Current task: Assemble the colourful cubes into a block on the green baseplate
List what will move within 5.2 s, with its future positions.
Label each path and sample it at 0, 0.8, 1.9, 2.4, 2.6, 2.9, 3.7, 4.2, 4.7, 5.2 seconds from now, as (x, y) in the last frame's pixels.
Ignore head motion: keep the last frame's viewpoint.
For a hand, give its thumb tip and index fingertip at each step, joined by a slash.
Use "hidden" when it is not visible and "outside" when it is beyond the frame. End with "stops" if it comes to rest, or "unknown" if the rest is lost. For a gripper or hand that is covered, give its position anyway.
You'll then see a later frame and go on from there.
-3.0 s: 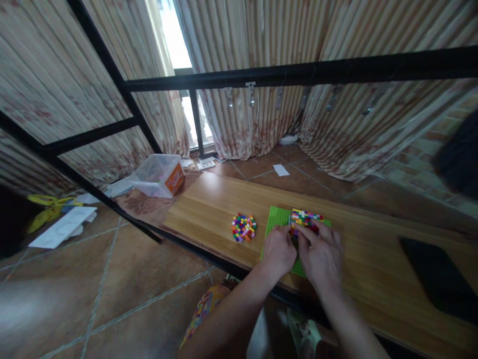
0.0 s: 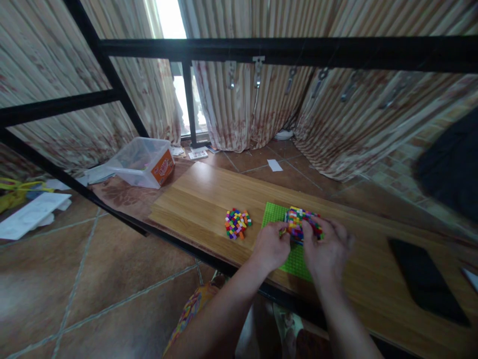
small yellow cube: hidden hidden hidden (263, 221) (275, 224) (291, 230) hidden hidden hidden hidden
left hand: (287, 234)/(294, 229) (266, 221)/(274, 217) (237, 204)/(235, 202) (260, 214)/(259, 225) (273, 218)/(271, 232) (279, 219)/(279, 230) (285, 232)/(290, 226) (285, 233)/(292, 227) (286, 233)/(293, 229) (283, 225)/(289, 219)
right hand: (305, 223)/(310, 220) (301, 222)/(312, 214) (246, 227)/(244, 225) (264, 222)/(259, 222) (277, 226)/(269, 226) (300, 229)/(295, 226) (301, 226)/(296, 226) (311, 225)/(312, 224) (304, 222)/(311, 218) (311, 225)/(304, 219)

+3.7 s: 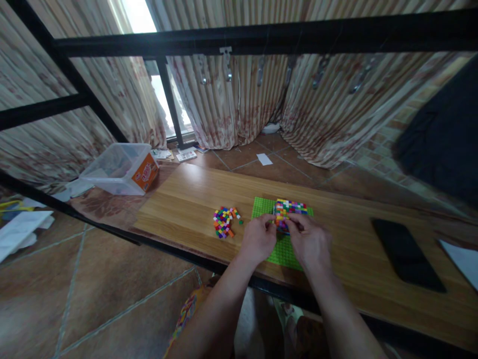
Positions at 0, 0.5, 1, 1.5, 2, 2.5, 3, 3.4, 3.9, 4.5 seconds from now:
left hand: (273, 226)/(279, 218) (274, 226)/(280, 220) (274, 226)/(281, 222) (271, 219)/(276, 212) (272, 219)/(276, 212) (273, 222)/(277, 217) (271, 222)/(274, 218) (245, 211)/(246, 206) (214, 201)/(212, 197) (240, 210)/(239, 219)
right hand: (288, 218)/(284, 218) (297, 216)/(299, 215) (290, 214)/(298, 208) (296, 216)/(290, 210) (303, 216)/(299, 216) (294, 218)/(292, 218) (289, 217)/(295, 215) (300, 213)/(302, 213) (240, 235)/(237, 235) (243, 222)/(242, 225)

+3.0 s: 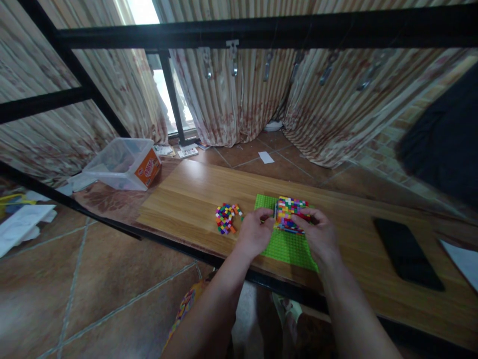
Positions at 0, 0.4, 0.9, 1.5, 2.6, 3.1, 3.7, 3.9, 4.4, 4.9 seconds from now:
small red cube: hidden hidden hidden (242, 217) (307, 217) (294, 215) hidden hidden hidden hidden
left hand: (272, 220)/(276, 215) (247, 208)/(248, 203) (217, 198)/(214, 194) (243, 207)/(241, 216) (271, 218)/(273, 224) (271, 221)/(274, 222) (276, 222)/(282, 220) (281, 218)/(286, 216) (297, 217)/(301, 219) (296, 214)/(295, 219)
right hand: (291, 214)/(296, 213) (301, 211)/(304, 211) (241, 231)/(239, 231) (245, 219)/(243, 221) (309, 218)/(304, 217) (294, 217)/(296, 214) (293, 214)/(296, 212) (292, 214)/(295, 211) (345, 215)/(343, 211) (357, 214)/(351, 211)

